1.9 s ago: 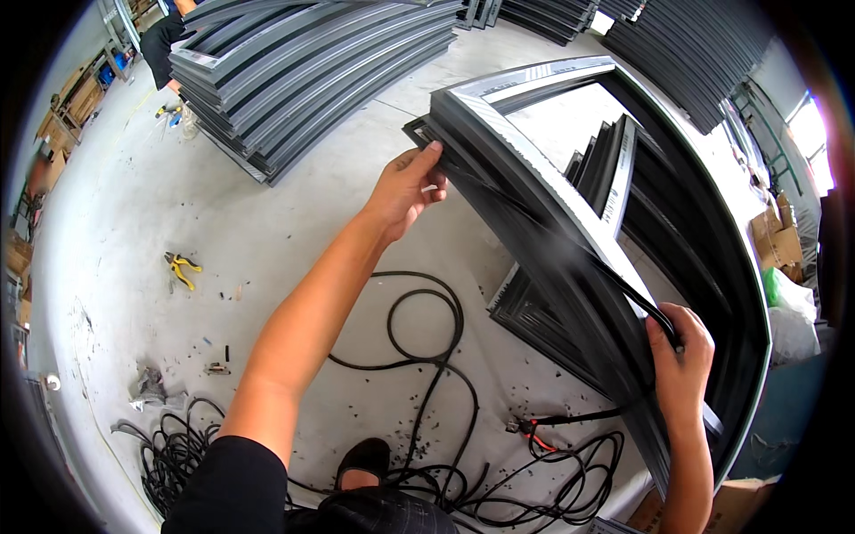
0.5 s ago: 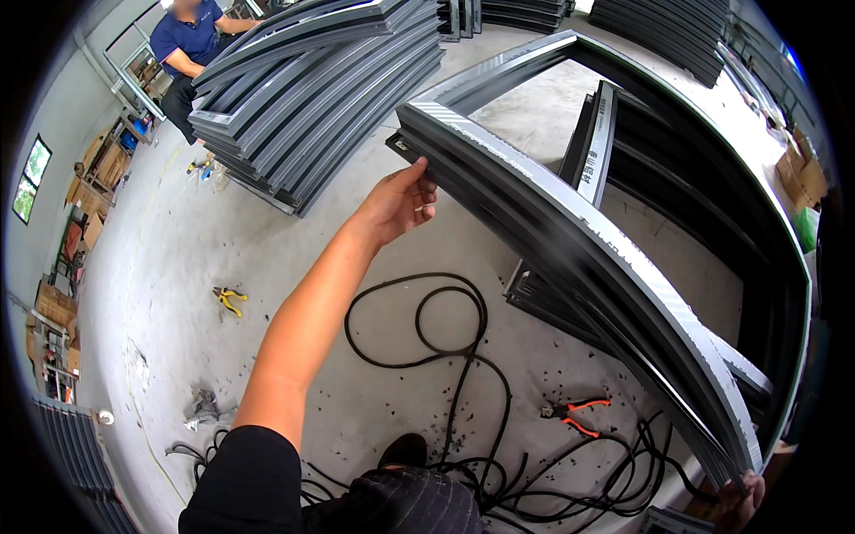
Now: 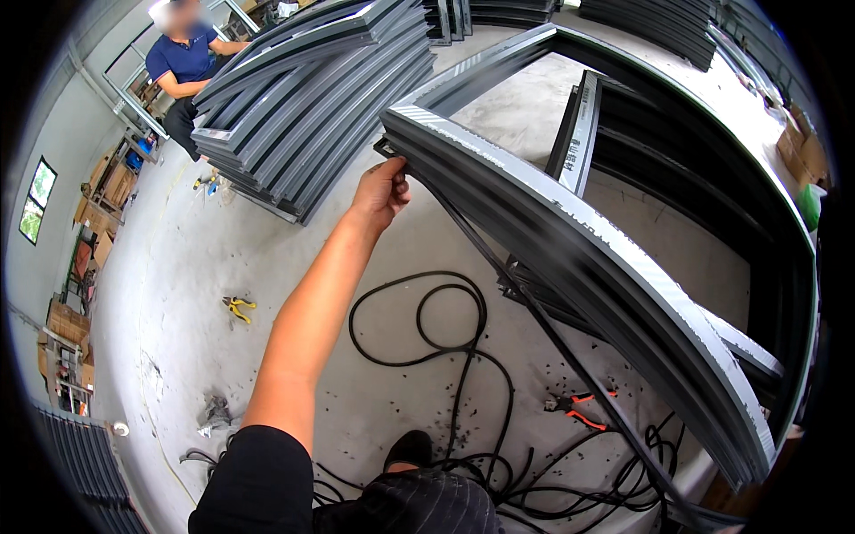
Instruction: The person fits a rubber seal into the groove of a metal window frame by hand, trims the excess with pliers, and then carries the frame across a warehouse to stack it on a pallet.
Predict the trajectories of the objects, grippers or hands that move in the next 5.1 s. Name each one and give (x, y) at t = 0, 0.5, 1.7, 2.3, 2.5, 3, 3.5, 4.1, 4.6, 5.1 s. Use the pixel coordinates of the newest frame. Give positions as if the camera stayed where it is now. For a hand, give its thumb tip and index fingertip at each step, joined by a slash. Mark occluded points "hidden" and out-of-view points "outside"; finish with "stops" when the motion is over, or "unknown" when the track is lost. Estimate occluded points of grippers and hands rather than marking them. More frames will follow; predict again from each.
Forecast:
dark grey metal window frame: (601, 214) (604, 215) (647, 233) (683, 257) (687, 264) (693, 264) (697, 280) stops
long black rubber seal: (548, 327) (523, 362) (626, 336) (656, 375) (658, 384) (667, 400) (669, 399) (672, 407) (678, 407) (684, 417)
left hand: (403, 159)/(399, 169) (404, 165)/(404, 181) (476, 214)/(460, 219) (529, 253)/(520, 283) (552, 273)/(544, 306) (584, 297)/(571, 326) (576, 294)/(559, 313) (583, 307)/(573, 323) (604, 325)/(591, 341) (648, 367)/(641, 384)

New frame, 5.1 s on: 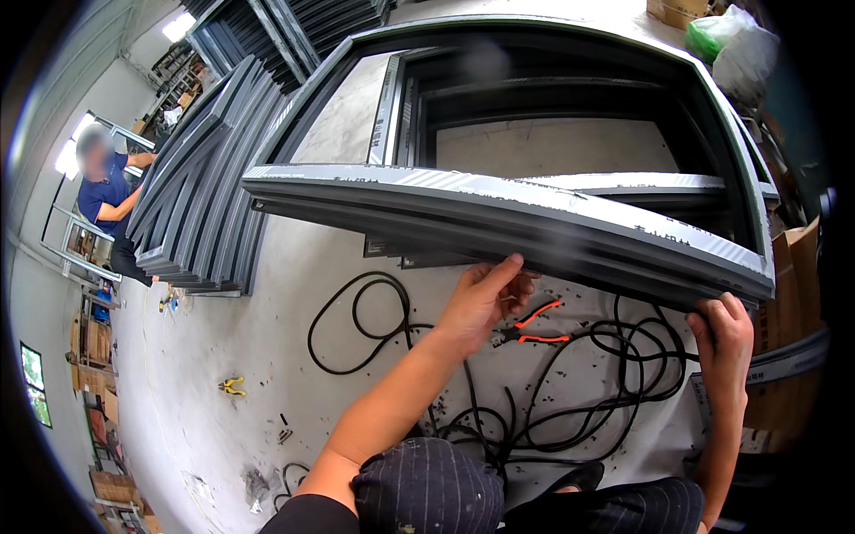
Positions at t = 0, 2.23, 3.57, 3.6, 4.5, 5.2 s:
dark grey metal window frame: (518, 158) (467, 151) (411, 142) (414, 142) (454, 144) (569, 179)
long black rubber seal: (594, 284) (520, 257) (413, 227) (412, 224) (467, 274) (554, 376)
left hand: (512, 257)/(526, 276) (89, 450)/(70, 419) (286, 181)/(291, 193) (288, 175)/(292, 186) (421, 236)/(454, 257) (422, 217)/(438, 232)
right hand: (698, 321)/(706, 312) (713, 252)/(714, 218) (709, 275)/(722, 242) (705, 275)/(719, 242) (578, 381)/(577, 348) (670, 483)/(676, 462)

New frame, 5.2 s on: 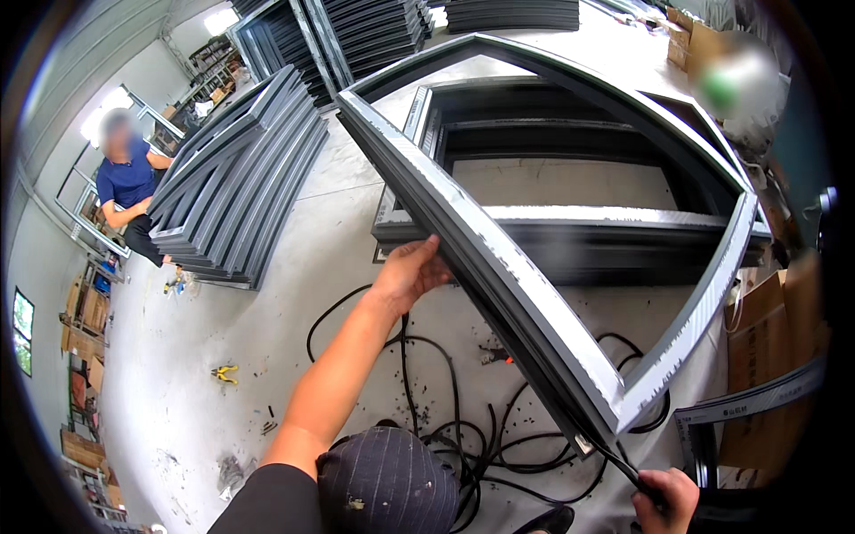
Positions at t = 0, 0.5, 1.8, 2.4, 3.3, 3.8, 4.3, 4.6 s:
dark grey metal window frame: (561, 207) (570, 222) (558, 221) (556, 226) (571, 232) (573, 233) (573, 228) (569, 226)
long black rubber seal: (534, 380) (546, 416) (526, 389) (548, 420) (562, 434) (574, 443) (565, 427) (554, 413)
left hand: (433, 232)/(446, 248) (461, 281)/(469, 286) (434, 244)/(447, 254) (517, 341)/(525, 357) (522, 354)/(527, 359) (549, 398)/(554, 399) (520, 354)/(532, 363) (510, 338)/(520, 345)
right hand: (644, 501)/(650, 478) (616, 513)/(616, 492) (602, 486)/(575, 488) (617, 502)/(592, 500) (610, 499)/(593, 496) (605, 490)/(612, 479) (644, 460)/(658, 441) (696, 281)/(704, 274)

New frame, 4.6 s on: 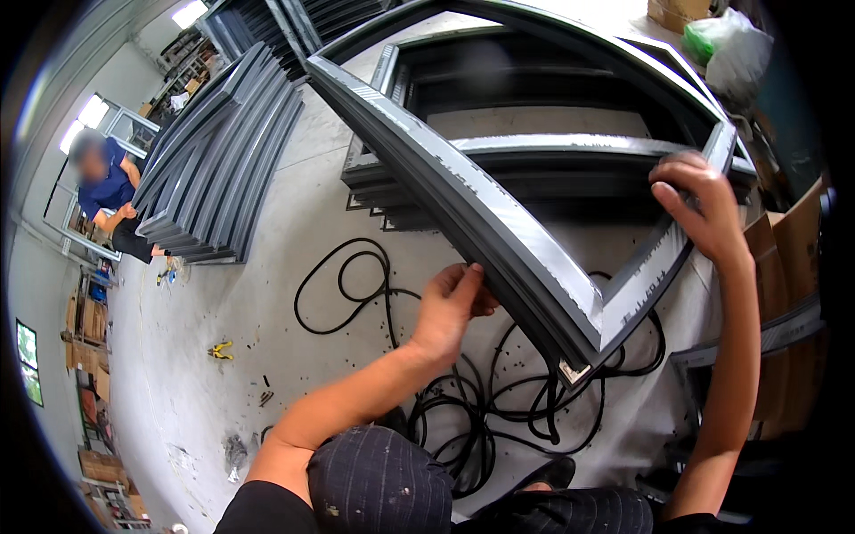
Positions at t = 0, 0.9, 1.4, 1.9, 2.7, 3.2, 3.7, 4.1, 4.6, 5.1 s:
dark grey metal window frame: (534, 160) (505, 121) (497, 129) stops
long black rubber seal: (534, 344) (377, 299) (348, 318) (371, 285) (375, 282) (377, 283) (368, 282) (369, 280) (375, 292) (382, 297)
orange-handled cutting pliers: (472, 296) (472, 296) hidden hidden (408, 306) (392, 299) (395, 295) (402, 298) (455, 310) (444, 310)
left hand: (479, 266)/(491, 275) (377, 322)/(396, 331) (310, 344)/(324, 335) (355, 296)/(370, 306) (369, 290)/(377, 308) (369, 296)/(373, 308) (364, 294)/(362, 294) (364, 292)/(363, 292) (364, 306)/(377, 306) (371, 235)/(379, 253)
right hand: (666, 194)/(675, 190) (521, 193)/(551, 214) (474, 342)/(465, 339) (542, 310)/(540, 302) (442, 351)/(450, 325) (419, 338)/(438, 323) (418, 333)/(430, 309) (427, 332)/(433, 305) (465, 353)/(475, 317) (387, 360)/(387, 359)

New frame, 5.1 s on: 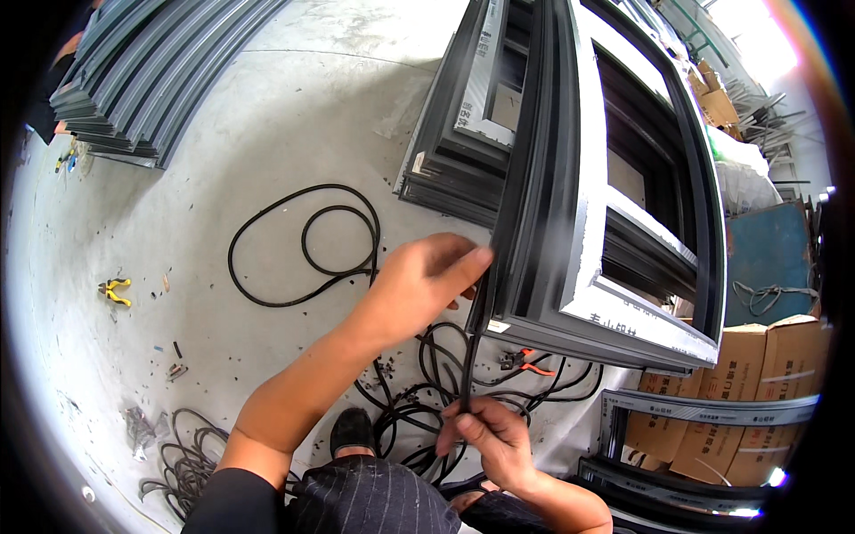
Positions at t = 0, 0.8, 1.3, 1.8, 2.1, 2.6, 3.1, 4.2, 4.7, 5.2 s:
dark grey metal window frame: (615, 174) (615, 174) (615, 174) (613, 177) (614, 176) (613, 181) (611, 182) (593, 180) (603, 172) (596, 184)
long black rubber seal: (472, 344) (456, 354) (513, 350) (517, 340) (516, 338) (518, 339) (526, 341) (543, 313) (542, 310) (586, 396)
left hand: (485, 257)/(473, 278) (495, 292)/(474, 316) (485, 307)/(464, 331) (489, 337)/(478, 346) (492, 356)/(489, 345) (489, 327)/(490, 344) (511, 332)/(505, 353) (396, 213)/(396, 251) (396, 218)/(395, 261) (585, 397)/(584, 382)
right hand: (462, 420)/(448, 412) (447, 422)/(423, 422) (557, 393)/(563, 367) (563, 369)/(557, 342) (559, 367)/(551, 344) (554, 368)/(548, 344) (550, 370)/(545, 342) (620, 365)/(621, 352) (611, 360)/(614, 350) (591, 403)/(594, 395)

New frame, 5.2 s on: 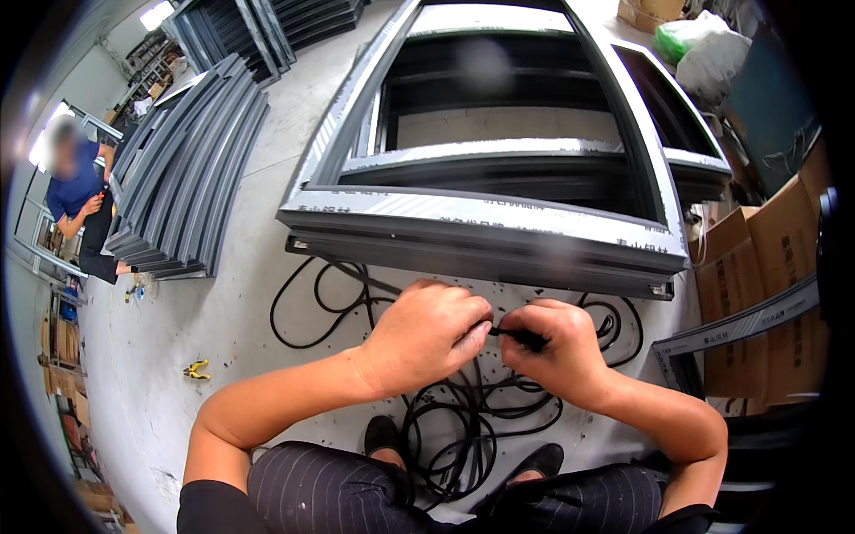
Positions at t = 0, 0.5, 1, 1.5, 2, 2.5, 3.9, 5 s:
dark grey metal window frame: (488, 140) (488, 140) (488, 140) (488, 140) (488, 140) (488, 140) (474, 155) (483, 165)
long black rubber seal: (494, 331) (485, 351) (480, 346) (479, 320) (470, 334) (383, 315) (413, 263) (452, 269)
orange-handled cutting pliers: (529, 337) (528, 335) (536, 317) (487, 382) (493, 360) (525, 343) (524, 365) (524, 365)
left hand: (483, 330)/(481, 316) (476, 355)/(473, 345) (468, 350)/(464, 340) (467, 326)/(461, 317) (464, 344)/(457, 336) (472, 331)/(466, 324) (342, 247)/(352, 252) (408, 254)/(419, 264)
right hand: (512, 340)/(511, 329) (523, 334)/(521, 330) (548, 327)/(545, 312) (481, 405)/(472, 389) (482, 380)/(482, 367) (517, 358)/(535, 348) (508, 284)/(491, 264) (511, 294)/(495, 268)

